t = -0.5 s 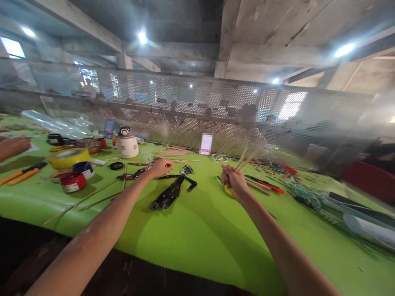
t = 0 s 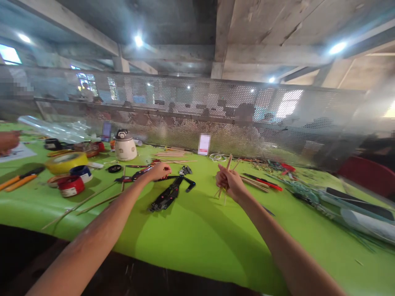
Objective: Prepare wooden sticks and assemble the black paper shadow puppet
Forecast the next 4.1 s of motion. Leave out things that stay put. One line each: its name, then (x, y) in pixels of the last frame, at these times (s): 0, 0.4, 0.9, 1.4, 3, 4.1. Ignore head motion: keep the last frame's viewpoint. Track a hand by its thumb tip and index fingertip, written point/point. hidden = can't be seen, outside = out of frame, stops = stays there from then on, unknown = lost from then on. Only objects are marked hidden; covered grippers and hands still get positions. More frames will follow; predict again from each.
bunch of thin wooden sticks: (225, 178) (226, 178) (224, 177) (221, 175) (204, 172) (205, 182)
left hand: (171, 172)/(169, 175) (173, 172)/(170, 175) (214, 186)/(214, 176) (211, 182)/(207, 186) (210, 169)/(210, 174) (216, 171)/(216, 171)
right hand: (219, 164)/(226, 177) (219, 166)/(222, 177) (220, 170)/(219, 177) (227, 168)/(226, 174) (201, 184)/(200, 187) (201, 192)/(200, 191)

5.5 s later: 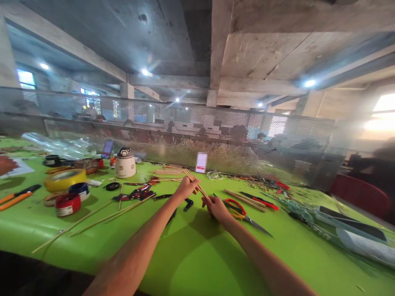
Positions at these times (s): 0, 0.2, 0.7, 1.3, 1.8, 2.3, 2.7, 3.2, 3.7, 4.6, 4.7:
left hand: (201, 180)/(198, 184) (201, 182)/(198, 188) (204, 184)/(196, 192) (203, 185)/(197, 194) (204, 183)/(198, 193) (203, 184)/(197, 189) (204, 180)/(194, 189) (207, 184)/(200, 189) stops
right hand: (200, 198)/(203, 206) (201, 198)/(204, 205) (206, 196)/(204, 202) (206, 195)/(203, 200) (208, 192)/(207, 194) (210, 191)/(206, 193) (209, 192)/(206, 191) (209, 193)/(205, 192) (206, 195)/(202, 195) (206, 195)/(206, 203) (207, 195)/(206, 202)

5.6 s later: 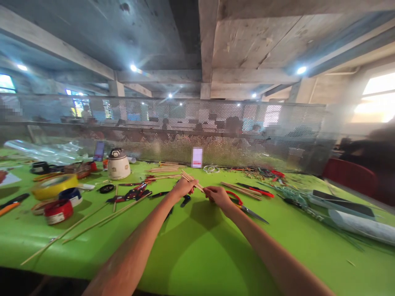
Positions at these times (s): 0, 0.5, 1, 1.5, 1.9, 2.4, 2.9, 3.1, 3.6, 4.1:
left hand: (199, 181)/(195, 187) (199, 180)/(192, 189) (201, 178)/(194, 187) (200, 180)/(194, 188) (199, 179)/(192, 189) (200, 181)/(193, 188) (199, 182)/(195, 187) (198, 181)/(195, 187) (201, 177)/(204, 180) (202, 176)/(204, 181)

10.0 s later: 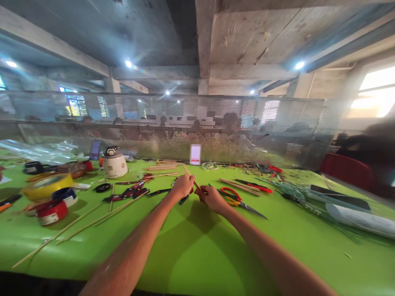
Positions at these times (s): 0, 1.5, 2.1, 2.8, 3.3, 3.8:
bunch of thin wooden sticks: (195, 183) (197, 180) (196, 178) (194, 179) (198, 179) (198, 175)
left hand: (194, 176)/(192, 191) (204, 179)/(204, 184) (204, 178)/(204, 185) (201, 176)/(205, 182) (213, 182)/(217, 178) (203, 173)/(205, 173)
right hand: (195, 191)/(199, 198) (192, 192)/(199, 199) (193, 190)/(198, 198) (190, 194)/(196, 198) (191, 194)/(198, 196) (200, 189)/(204, 189)

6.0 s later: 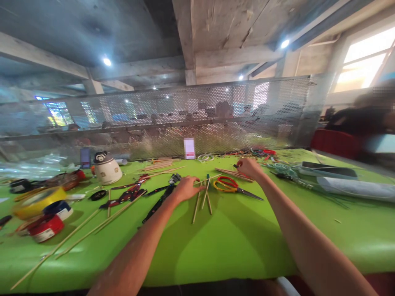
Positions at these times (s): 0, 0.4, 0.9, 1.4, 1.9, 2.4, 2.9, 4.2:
bunch of thin wooden sticks: (204, 197) (199, 197) (201, 192) (203, 191) (202, 167) (199, 170) (193, 168) (200, 181)
single thin wooden stick: (196, 206) (193, 211) (192, 208) (190, 206) stops
left hand: (202, 187)/(200, 183) (204, 196)/(203, 184) (199, 198)/(198, 195) (198, 199)/(198, 198) (193, 169)/(192, 168) (200, 167)/(201, 167) (187, 160)/(189, 161) (168, 198)/(164, 191)
right hand: (233, 163)/(235, 162) (217, 183)/(209, 180) (204, 189)/(206, 188) (208, 186)/(204, 187) (211, 171)/(209, 174) (203, 177)/(204, 182) (201, 177)/(203, 181) (225, 185)/(223, 180)

